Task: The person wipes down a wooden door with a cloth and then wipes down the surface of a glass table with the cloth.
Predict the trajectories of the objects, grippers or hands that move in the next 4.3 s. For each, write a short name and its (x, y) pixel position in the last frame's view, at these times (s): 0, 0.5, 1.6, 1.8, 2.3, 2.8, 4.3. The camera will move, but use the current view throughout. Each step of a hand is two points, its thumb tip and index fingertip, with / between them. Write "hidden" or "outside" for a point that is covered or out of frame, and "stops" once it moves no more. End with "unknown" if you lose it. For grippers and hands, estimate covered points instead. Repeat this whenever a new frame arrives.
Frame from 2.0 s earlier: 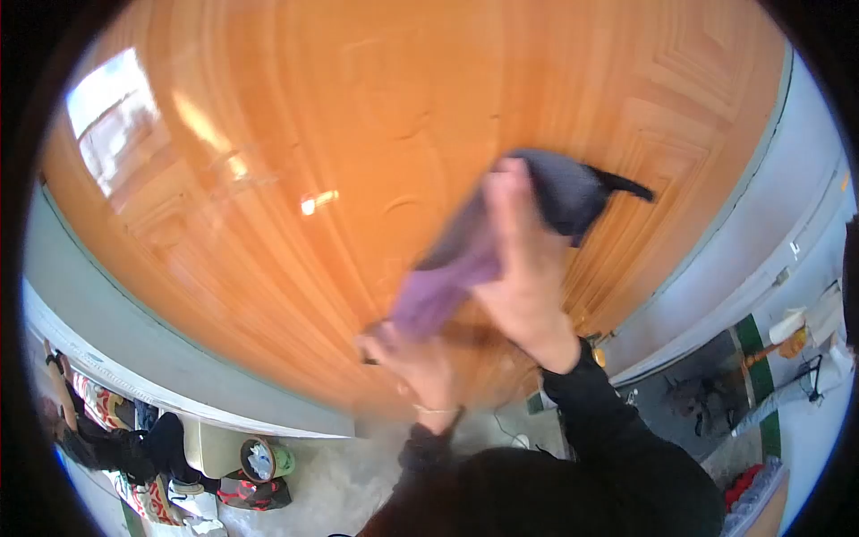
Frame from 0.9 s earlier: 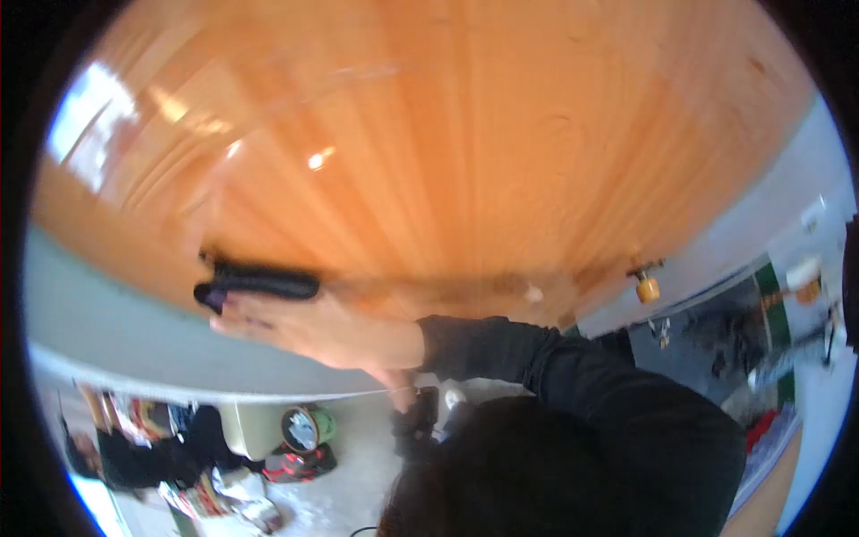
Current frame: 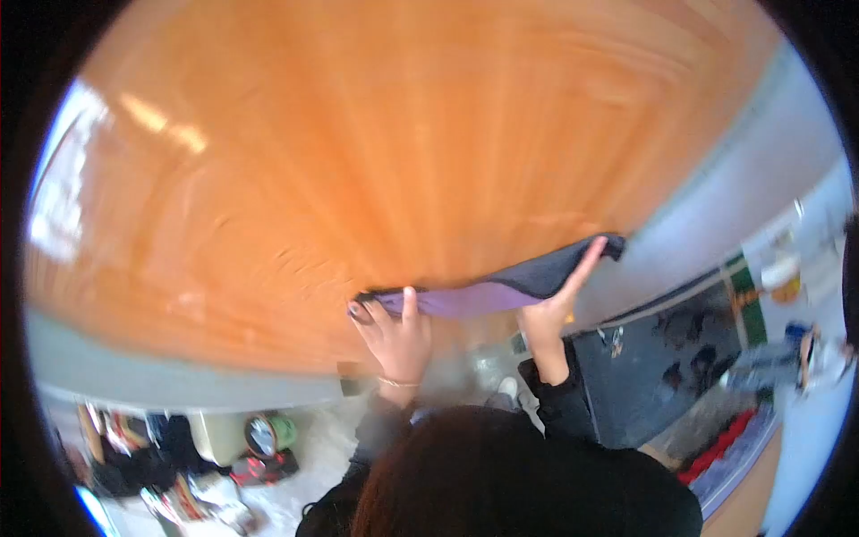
purple and gray cloth: (494, 291) (167, 252) (499, 286) (353, 287) (121, 293) (433, 255) (424, 299)
left hand: (415, 307)/(403, 281) (196, 352)/(174, 356) (428, 312)/(441, 289) (268, 332)/(237, 312) (226, 360)/(204, 356) (324, 303)/(263, 287) (353, 361)/(342, 355)
right hand: (508, 275)/(600, 242) (159, 356)/(107, 326) (502, 273)/(577, 233) (385, 252)/(471, 172) (119, 362)/(84, 339) (487, 216)/(601, 178) (458, 282)/(449, 258)

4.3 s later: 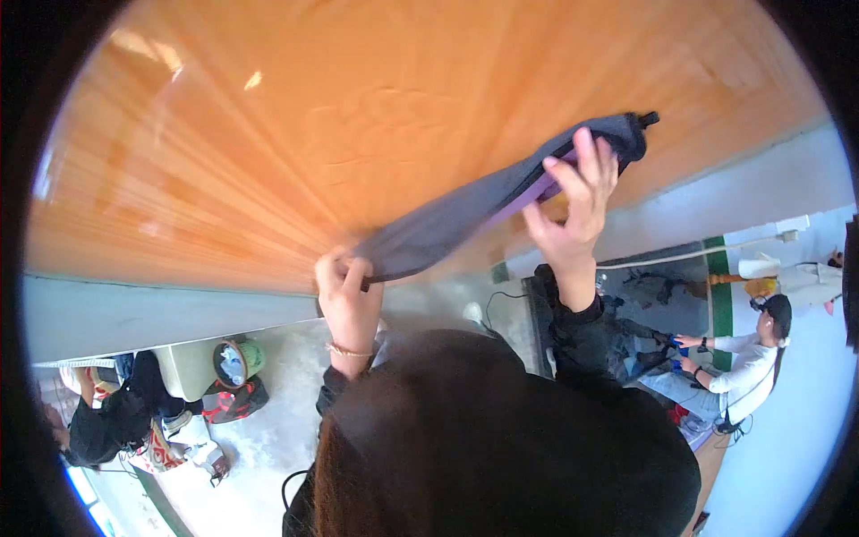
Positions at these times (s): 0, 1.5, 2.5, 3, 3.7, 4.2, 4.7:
purple and gray cloth: (483, 204) (608, 153) (320, 249) (523, 237) (306, 279) (412, 267) (469, 263)
left hand: (369, 276)/(359, 268) (536, 137)/(457, 60) (252, 246)/(228, 248) (530, 240)/(543, 231) (302, 298)/(307, 283) (386, 284)/(401, 267) (437, 276)/(457, 265)
right hand: (530, 190)/(545, 159) (664, 142)/(716, 140) (334, 235)/(356, 221) (537, 249)/(538, 247) (309, 288)/(320, 283) (428, 267)/(439, 266) (472, 263)/(482, 262)

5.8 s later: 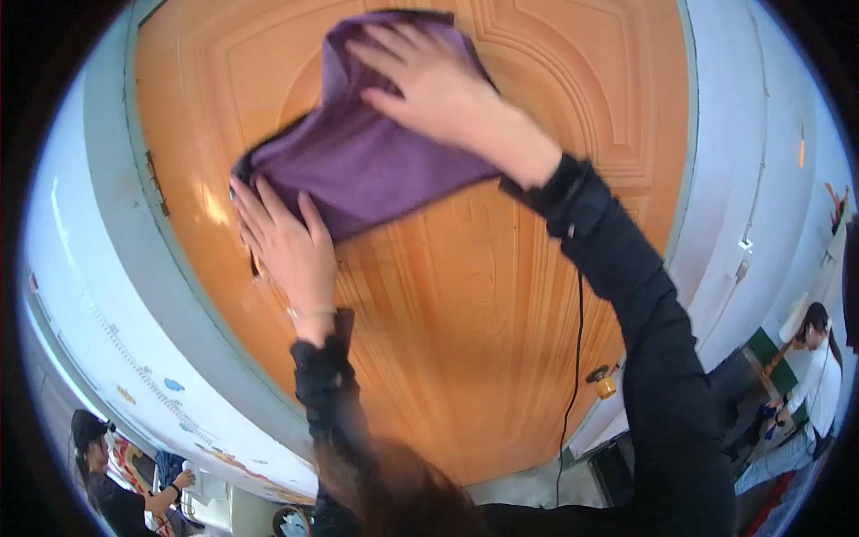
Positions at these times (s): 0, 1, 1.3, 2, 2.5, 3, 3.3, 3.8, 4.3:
purple and gray cloth: (365, 148) (268, 236) (275, 313) (296, 197) (594, 119) (592, 148) (302, 162) (266, 297) (410, 324)
left hand: (303, 196)/(257, 178) (296, 299)/(266, 278) (326, 377)/(299, 356) (349, 271)/(294, 256) (595, 180)/(559, 140) (554, 228)/(530, 182) (319, 235)/(268, 211) (306, 357)/(272, 337) (403, 396)/(373, 376)
right hand: (370, 97)/(358, 47) (222, 179)/(202, 137) (249, 300)/(217, 273) (272, 161)/(247, 131) (599, 48)/(601, 11) (594, 69)/(594, 31) (263, 75)/(251, 31) (227, 268)/(195, 236) (410, 335)/(396, 295)

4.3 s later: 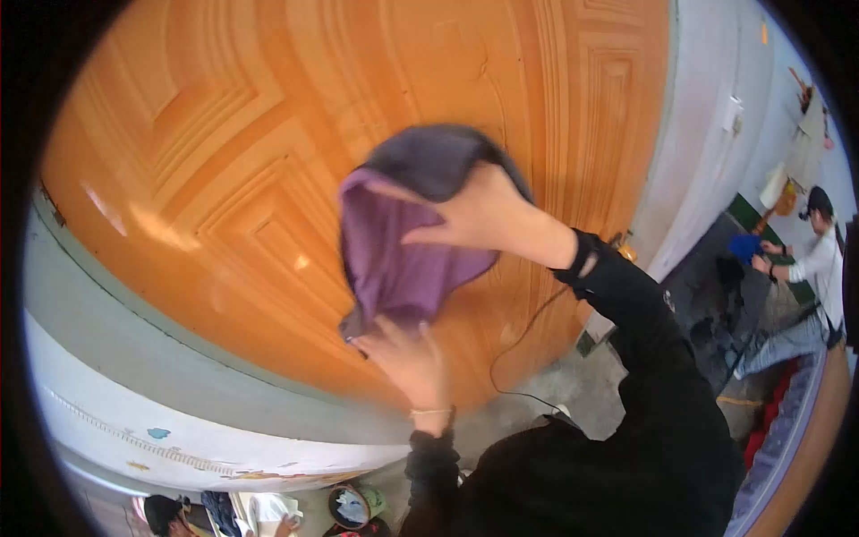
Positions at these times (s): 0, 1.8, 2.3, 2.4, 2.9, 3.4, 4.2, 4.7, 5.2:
purple and gray cloth: (403, 228) (463, 269) (594, 204) (588, 201) (381, 252) (322, 247) (564, 204) (324, 317) (445, 261)
left hand: (419, 327)/(373, 315) (461, 267)/(424, 240) (591, 206)/(582, 189) (585, 204)/(577, 191) (343, 317)/(300, 306) (364, 339)/(322, 346) (522, 274)/(510, 264) (399, 384)/(368, 382) (472, 344)/(436, 333)
right hand: (412, 238)/(378, 184) (488, 293)/(524, 258) (577, 238)/(615, 202) (576, 240)/(613, 205) (398, 259)/(387, 195) (328, 268)/(279, 243) (579, 190)/(596, 141) (319, 342)/(276, 331) (466, 275)/(430, 256)

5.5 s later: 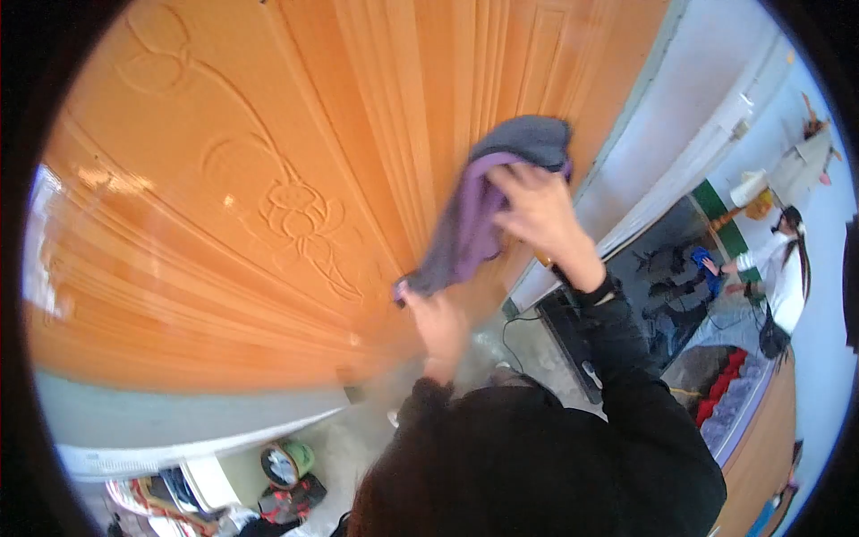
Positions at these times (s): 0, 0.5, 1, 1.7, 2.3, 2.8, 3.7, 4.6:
purple and gray cloth: (475, 208) (447, 228) (168, 300) (427, 285) (445, 327) (356, 366) (516, 349) (283, 376)
left hand: (448, 303)/(426, 283) (401, 317)/(381, 314) (143, 366)/(103, 360) (346, 333)/(344, 308) (403, 420)/(407, 381) (335, 374)/(336, 351) (463, 354)/(470, 357) (224, 407)/(223, 372)
right hand: (500, 214)/(489, 173) (450, 224)/(439, 188) (183, 260)/(148, 198) (480, 215)/(504, 170) (443, 289)/(417, 262) (383, 321)/(357, 312) (561, 325)/(564, 311) (366, 294)/(366, 278)

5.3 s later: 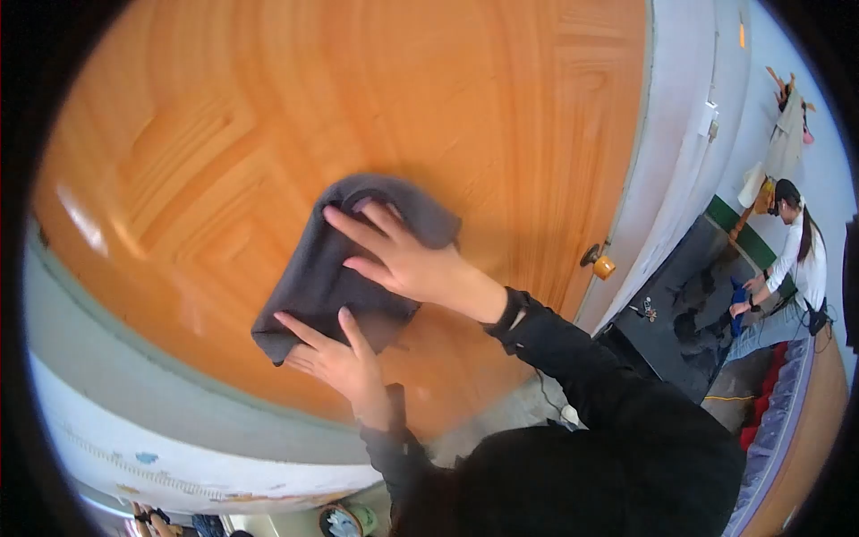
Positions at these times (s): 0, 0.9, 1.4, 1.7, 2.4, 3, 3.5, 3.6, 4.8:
purple and gray cloth: (342, 275) (501, 246) (399, 279) (567, 169) (436, 361) (513, 325) (543, 332) (527, 371) (600, 446)
left hand: (346, 307)/(277, 312) (482, 271)/(448, 248) (389, 303)/(313, 304) (560, 192)/(531, 148) (431, 372)/(410, 358) (512, 350)/(496, 321) (536, 341)/(522, 330) (496, 378)/(491, 376) (542, 458)/(542, 452)
right hand: (354, 265)/(333, 216) (518, 240)/(540, 203) (408, 280)/(410, 237) (583, 170)/(605, 140) (450, 361)/(475, 345) (524, 328)/(541, 306) (566, 325)/(559, 321) (562, 349)/(557, 347) (652, 401)/(647, 394)

